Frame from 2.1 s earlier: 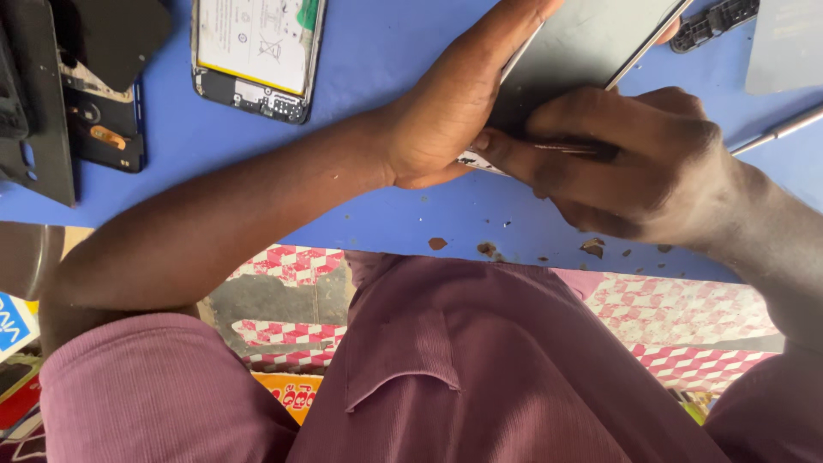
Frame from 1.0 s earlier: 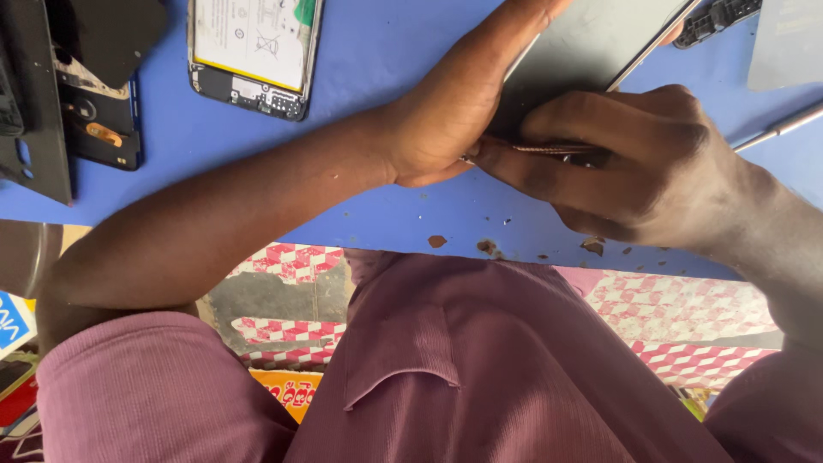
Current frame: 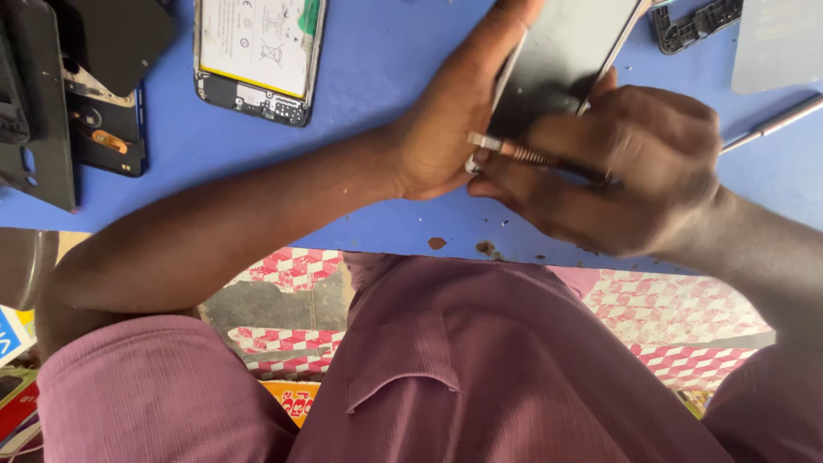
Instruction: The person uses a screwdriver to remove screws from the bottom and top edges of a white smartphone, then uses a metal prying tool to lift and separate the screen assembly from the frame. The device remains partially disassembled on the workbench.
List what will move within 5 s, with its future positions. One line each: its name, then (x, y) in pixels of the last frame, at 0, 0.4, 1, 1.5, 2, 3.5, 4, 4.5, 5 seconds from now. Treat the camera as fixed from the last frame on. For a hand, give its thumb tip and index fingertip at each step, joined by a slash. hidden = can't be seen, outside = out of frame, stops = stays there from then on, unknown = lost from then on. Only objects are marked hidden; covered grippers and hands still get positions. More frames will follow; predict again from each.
white smartphone frame with dark screen: (562, 54) (540, 54) (538, 50) (539, 39) (539, 43) stops
metal prying tool with ribbed copper grip: (538, 157) (513, 177) (542, 124) (573, 151) (561, 172) (558, 130) (550, 134) (556, 133) (554, 139)
left hand: outside/(598, 78) outside/(581, 68) outside/(573, 71) outside/(588, 54) outside/(591, 54) outside/(583, 60) outside/(584, 56) outside/(585, 59) outside/(582, 66)
right hand: (485, 195)/(486, 172) (490, 175)/(483, 163) (514, 132)/(521, 132) (506, 159)/(499, 155) (504, 172)/(494, 176) (529, 135)/(492, 147) (530, 139)/(487, 151) (527, 141)/(493, 150) (523, 135)/(490, 147)

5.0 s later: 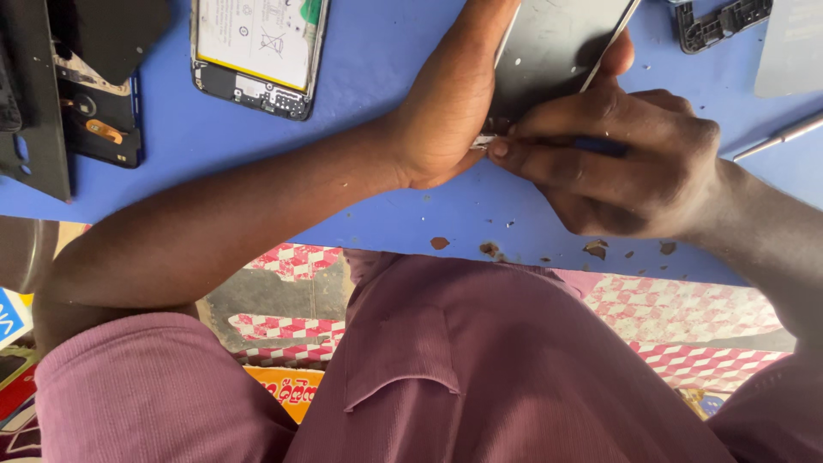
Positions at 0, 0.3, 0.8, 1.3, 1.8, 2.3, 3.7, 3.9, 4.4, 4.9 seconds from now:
metal prying tool with ribbed copper grip: (566, 140) (565, 131) (565, 132) (574, 122) (559, 138) (608, 146) (572, 127) (581, 126) (576, 125) (574, 124)
left hand: outside/(600, 62) outside/(598, 61) outside/(595, 67) outside/(600, 58) outside/(602, 55) outside/(596, 51) outside/(609, 43) outside/(607, 50) outside/(600, 47) outside/(608, 41)
right hand: (533, 134)/(498, 147) (523, 128)/(495, 141) (530, 134)/(502, 141) (539, 117)/(513, 133) (536, 136)/(510, 159) (534, 190)/(529, 180) (524, 130)/(508, 132) (528, 121)/(509, 121) (528, 130)/(510, 137) (523, 126)/(511, 136)

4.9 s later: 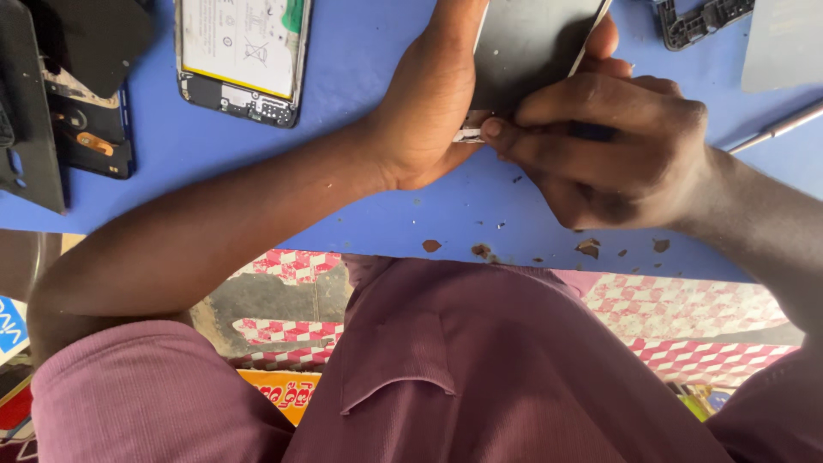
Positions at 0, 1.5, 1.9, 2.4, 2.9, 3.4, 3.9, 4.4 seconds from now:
metal prying tool with ribbed copper grip: (556, 129) (557, 129) (563, 122) (565, 119) (560, 120) (562, 121) (564, 119) (576, 111)
right hand: (506, 131)/(494, 141) (517, 124)/(495, 135) (514, 127)/(500, 136) (510, 124)/(499, 137) (513, 122)/(496, 134) (512, 127)/(505, 139) (508, 136)/(504, 140) (514, 127)/(511, 135)

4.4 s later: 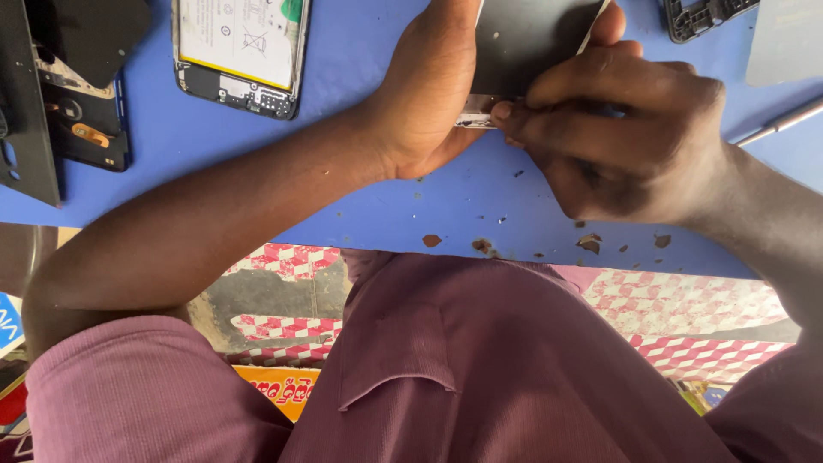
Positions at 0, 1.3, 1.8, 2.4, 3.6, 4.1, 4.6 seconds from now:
metal prying tool with ribbed copper grip: (579, 105) (578, 103) (575, 101) (579, 97) (575, 102) (538, 135) (506, 177)
left hand: outside/(588, 33) outside/(590, 32) outside/(589, 42) outside/(588, 33) outside/(596, 28) outside/(603, 32) outside/(590, 5)
right hand: (516, 122)/(513, 130) (517, 128)/(519, 135) (511, 122)/(515, 135) (511, 128)/(515, 135) (503, 121)/(516, 130) (487, 140)/(503, 108) (507, 143)/(498, 133)

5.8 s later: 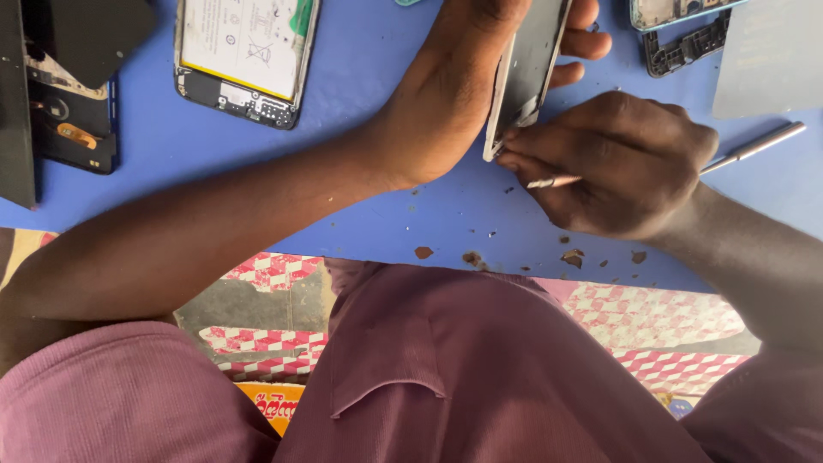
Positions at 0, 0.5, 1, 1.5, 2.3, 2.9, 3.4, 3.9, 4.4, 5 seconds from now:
white smartphone frame with dark screen: (529, 49) (533, 59) (534, 49) outside (597, 36) (534, 77) (489, 106) (502, 123) stops
metal prying tool with ribbed copper grip: (566, 180) (549, 189) (602, 146) (614, 99) outside (757, 43) (671, 113) (675, 74) (670, 68) (670, 69)
left hand: outside/(573, 3) outside outside outside outside (605, 34)/outside (533, 44)/(551, 16) (550, 116)/(570, 31) (550, 111)/(567, 33) (553, 109)/(572, 35)
right hand: (505, 154)/(513, 135) (520, 144)/(538, 134) (526, 146)/(545, 128) (616, 63)/(593, 54) outside (708, 42)/(717, 12) (632, 111)/(627, 83) (643, 68)/(638, 47) (662, 68)/(658, 57) (648, 63)/(645, 61)

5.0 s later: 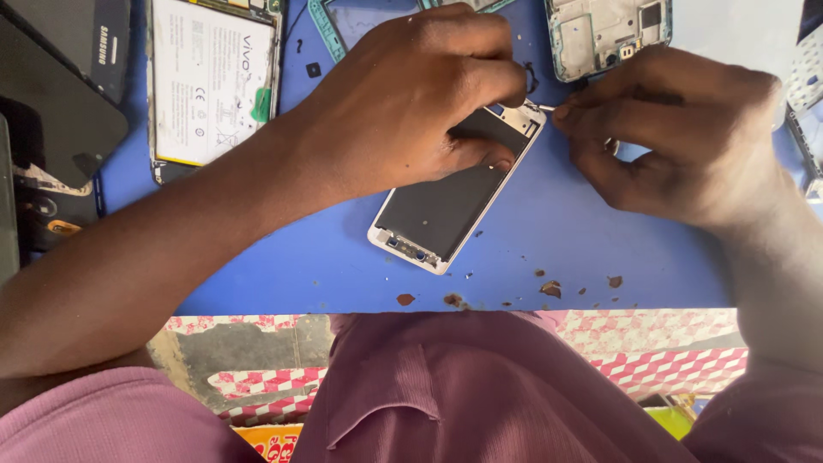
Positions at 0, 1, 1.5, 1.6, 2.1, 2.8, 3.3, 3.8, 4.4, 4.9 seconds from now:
metal prying tool with ribbed copper grip: (602, 125) (624, 117) (622, 121) (622, 120) (623, 119) (619, 120) (623, 118) (622, 118) (628, 121) (631, 120)
right hand: (583, 118)/(578, 120) (585, 111)/(586, 110) (590, 120)/(583, 113) (593, 121)/(583, 114) (587, 122)/(584, 112) (591, 120)/(581, 112) (589, 116)/(587, 111) (587, 118)/(579, 113) (594, 119)/(592, 118) (592, 120)/(594, 120)

